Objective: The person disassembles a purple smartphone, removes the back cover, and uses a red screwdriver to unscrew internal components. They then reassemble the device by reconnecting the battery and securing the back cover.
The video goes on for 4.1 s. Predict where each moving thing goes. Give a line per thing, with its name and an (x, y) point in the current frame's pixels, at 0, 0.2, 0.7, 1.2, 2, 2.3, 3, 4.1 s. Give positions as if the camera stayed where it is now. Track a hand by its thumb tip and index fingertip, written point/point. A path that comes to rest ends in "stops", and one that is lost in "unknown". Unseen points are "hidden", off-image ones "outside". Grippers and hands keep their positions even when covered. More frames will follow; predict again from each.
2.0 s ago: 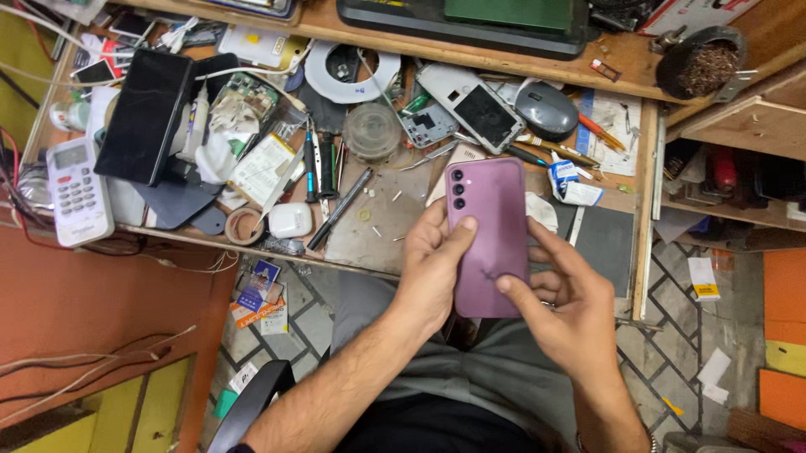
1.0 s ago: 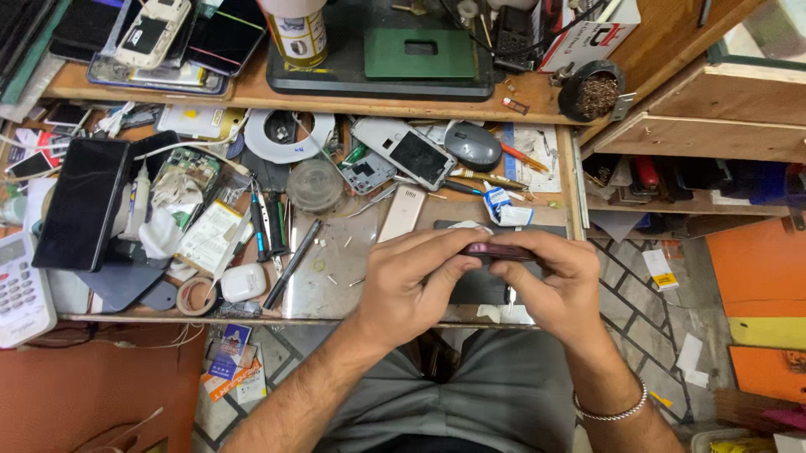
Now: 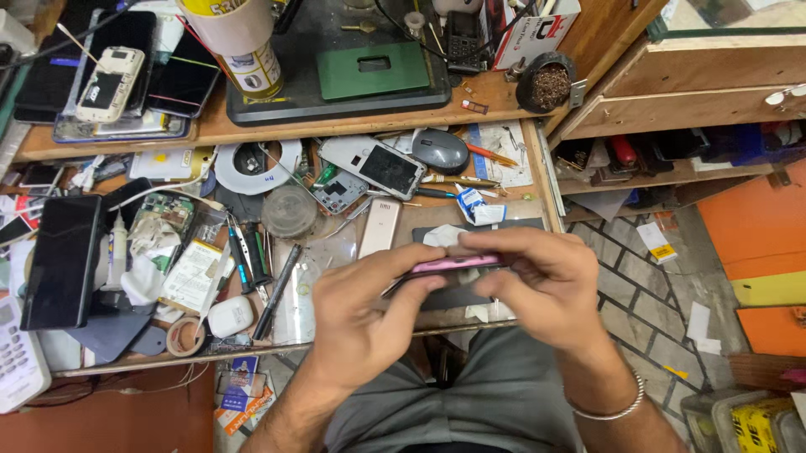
purple phone back cover: (453, 264) (437, 265) (426, 201) (428, 210) (437, 265) (447, 260) (450, 251) (433, 229)
smartphone body with battery: (453, 269) (437, 270) (429, 211) (428, 213) (437, 265) (447, 260) (452, 256) (433, 229)
left hand: (429, 277)/(430, 247) (422, 278)/(418, 252) (417, 212)/(416, 189) (439, 214)/(441, 194) (449, 258)/(448, 243) (439, 268)/(431, 250) (429, 260)/(424, 245) (414, 183)/(463, 185)
right hand: (472, 275)/(470, 245) (479, 260)/(470, 241) (458, 211)/(450, 189) (457, 208)/(449, 195) (475, 251)/(475, 239) (507, 249)/(501, 220) (508, 249)/(507, 212) (452, 205)/(476, 160)

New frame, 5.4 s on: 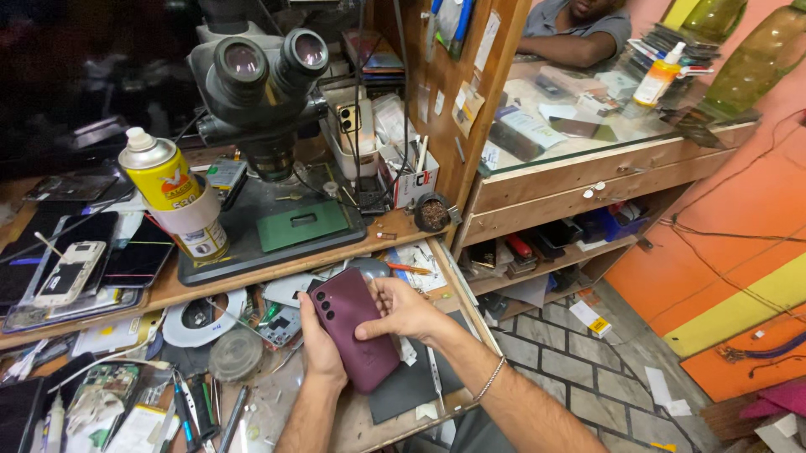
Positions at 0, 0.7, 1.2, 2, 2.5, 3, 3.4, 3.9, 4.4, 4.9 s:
purple phone back cover: (355, 330) (328, 323) (336, 351) (335, 335) (326, 321) (317, 319) (311, 323) (313, 325) (322, 329) (323, 329)
smartphone body with battery: (355, 330) (328, 323) (336, 351) (335, 335) (326, 321) (317, 319) (318, 312) (319, 304) (339, 315) (337, 316)
left hand: (299, 296)/(350, 283) (262, 299)/(328, 278) (312, 284)/(345, 280) (325, 278)/(356, 280) (309, 280)/(341, 291) (255, 308)/(300, 271) (292, 300)/(269, 300) (308, 298)/(281, 292) (318, 301)/(298, 286) (317, 304)/(305, 287)
right hand: (359, 337)/(364, 308) (350, 350)/(362, 338) (348, 362)/(316, 327) (333, 352)/(312, 350) (328, 392)/(319, 392) (329, 378)/(338, 307) (337, 368)/(340, 307) (337, 369)/(337, 322) (361, 303)/(352, 296) (349, 308)/(342, 292)

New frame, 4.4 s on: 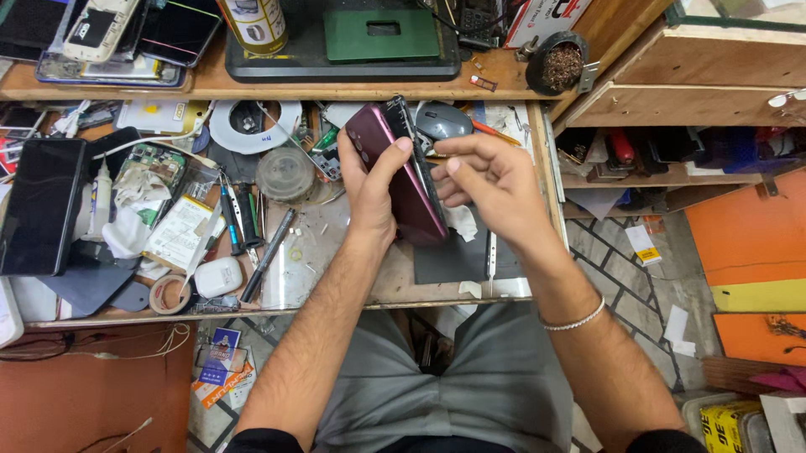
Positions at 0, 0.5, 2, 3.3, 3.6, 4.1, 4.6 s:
purple phone back cover: (395, 176) (400, 178) (407, 173) (392, 185) (394, 170) (431, 135) (478, 175)
smartphone body with battery: (419, 166) (420, 168) (432, 156) hidden hidden hidden (472, 140)
left hand: (402, 141)/(375, 112) (401, 145)/(384, 117) (412, 147)/(386, 110) (380, 169)/(348, 106) (373, 156)/(337, 94) (375, 131)/(378, 88) (387, 144)/(441, 151)
right hand: (454, 160)/(442, 147) (441, 162)/(435, 138) (445, 184)/(440, 162) (424, 228)/(434, 215) (437, 204)/(435, 190) (474, 157)/(488, 130) (521, 184)/(543, 149)

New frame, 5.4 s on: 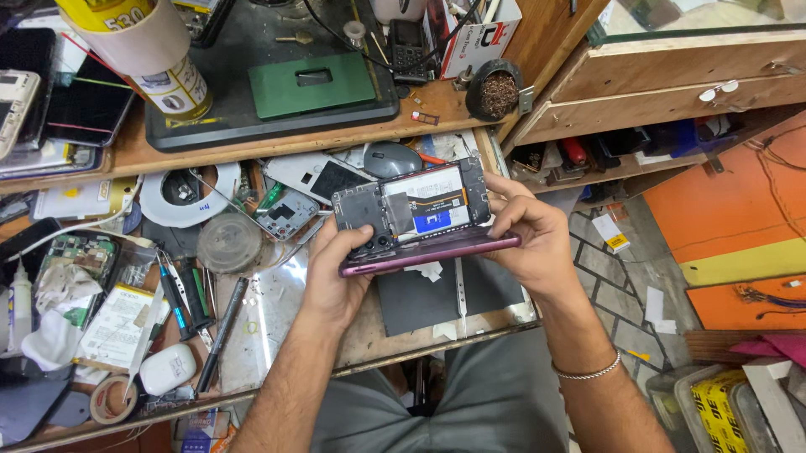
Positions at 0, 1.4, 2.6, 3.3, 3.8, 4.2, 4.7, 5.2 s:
purple phone back cover: (429, 254) (403, 298) stops
smartphone body with battery: (412, 209) (393, 248) (391, 250) (388, 250) (385, 247) (391, 252) (393, 251) (401, 247)
left hand: (361, 229)/(370, 201) (357, 264)/(363, 239) (362, 267)/(366, 242) (357, 266)/(361, 242) (352, 266)/(352, 219) (354, 235)/(366, 230) (380, 229)/(380, 227) (411, 223)/(404, 225)
right hand: (472, 247)/(494, 235) (435, 232)/(441, 200) (431, 222)/(427, 213) (441, 223)/(431, 219) (446, 224)/(428, 212) (444, 222)/(431, 211) (444, 218)/(432, 207) (444, 220)/(451, 198)

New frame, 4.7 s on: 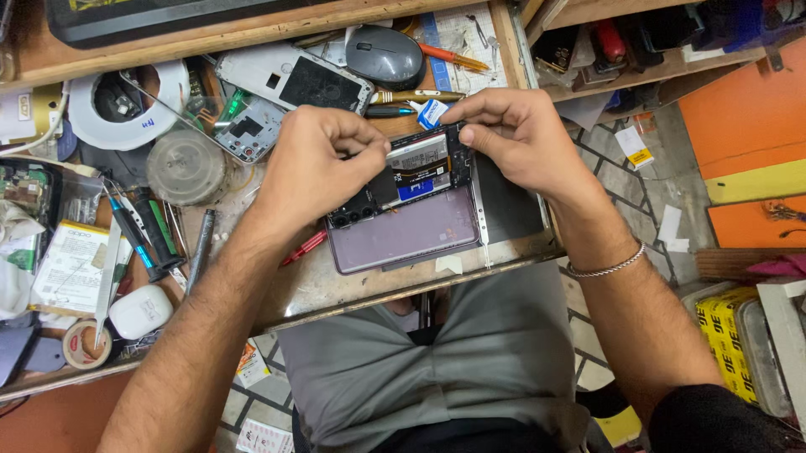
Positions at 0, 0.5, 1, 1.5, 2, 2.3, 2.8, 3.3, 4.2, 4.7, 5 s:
smartphone body with battery: (397, 176) (407, 171) (446, 154) (436, 162) (430, 166) (407, 169) (393, 173) (401, 170) (411, 170) stops
left hand: (380, 149)/(380, 146) (422, 141)/(411, 142) (439, 165)/(418, 161) (433, 146)/(425, 135) (423, 147)/(423, 135) (402, 171)/(414, 143) (364, 162)/(365, 149) (381, 152)/(369, 153) (433, 139)/(420, 134) (447, 139)/(427, 131) (439, 135)/(426, 131)
right hand: (462, 133)/(447, 118) (463, 135)/(474, 106) (469, 153)/(485, 128) (449, 153)/(451, 118) (449, 149)/(447, 126) (451, 147)/(446, 132) (449, 142)/(444, 124) (447, 141)/(443, 121) (445, 143)/(440, 120) (447, 147)/(440, 119) (444, 151)/(440, 120)

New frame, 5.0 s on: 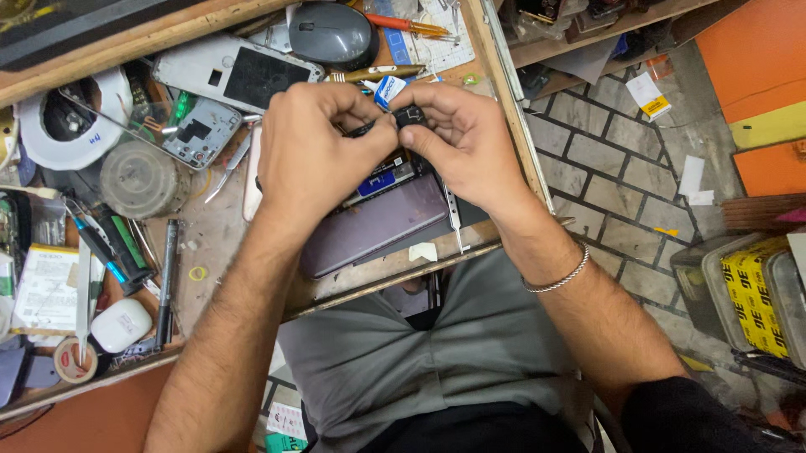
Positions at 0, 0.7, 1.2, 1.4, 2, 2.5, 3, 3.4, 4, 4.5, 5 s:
smartphone body with battery: (370, 161) (372, 153) (377, 154) (380, 157) (379, 165) (382, 164) (373, 184) (354, 196) (394, 177) (346, 240) (323, 260)
red screwdriver: (263, 264) (263, 264) (263, 264) (263, 264) (263, 264) (263, 264) (263, 264) (263, 264) (263, 264) (263, 264) (262, 283)
left hand: (389, 121)/(377, 118) (392, 129)/(382, 121) (403, 145)/(392, 131) (411, 147)/(397, 130) (409, 153)/(400, 142) (410, 150)/(396, 141) (387, 144)/(381, 142) (371, 135)/(367, 130) (390, 163)/(381, 145) (415, 224)/(409, 221) (410, 228)/(408, 217)
right hand: (403, 136)/(394, 103) (406, 139)/(417, 101) (421, 146)/(434, 119) (431, 157)/(435, 126) (426, 150)/(421, 130) (427, 153)/(415, 128) (489, 124)/(497, 113) (450, 223)/(454, 212) (432, 103)/(426, 83) (274, 208)/(263, 197) (289, 282)/(265, 259)

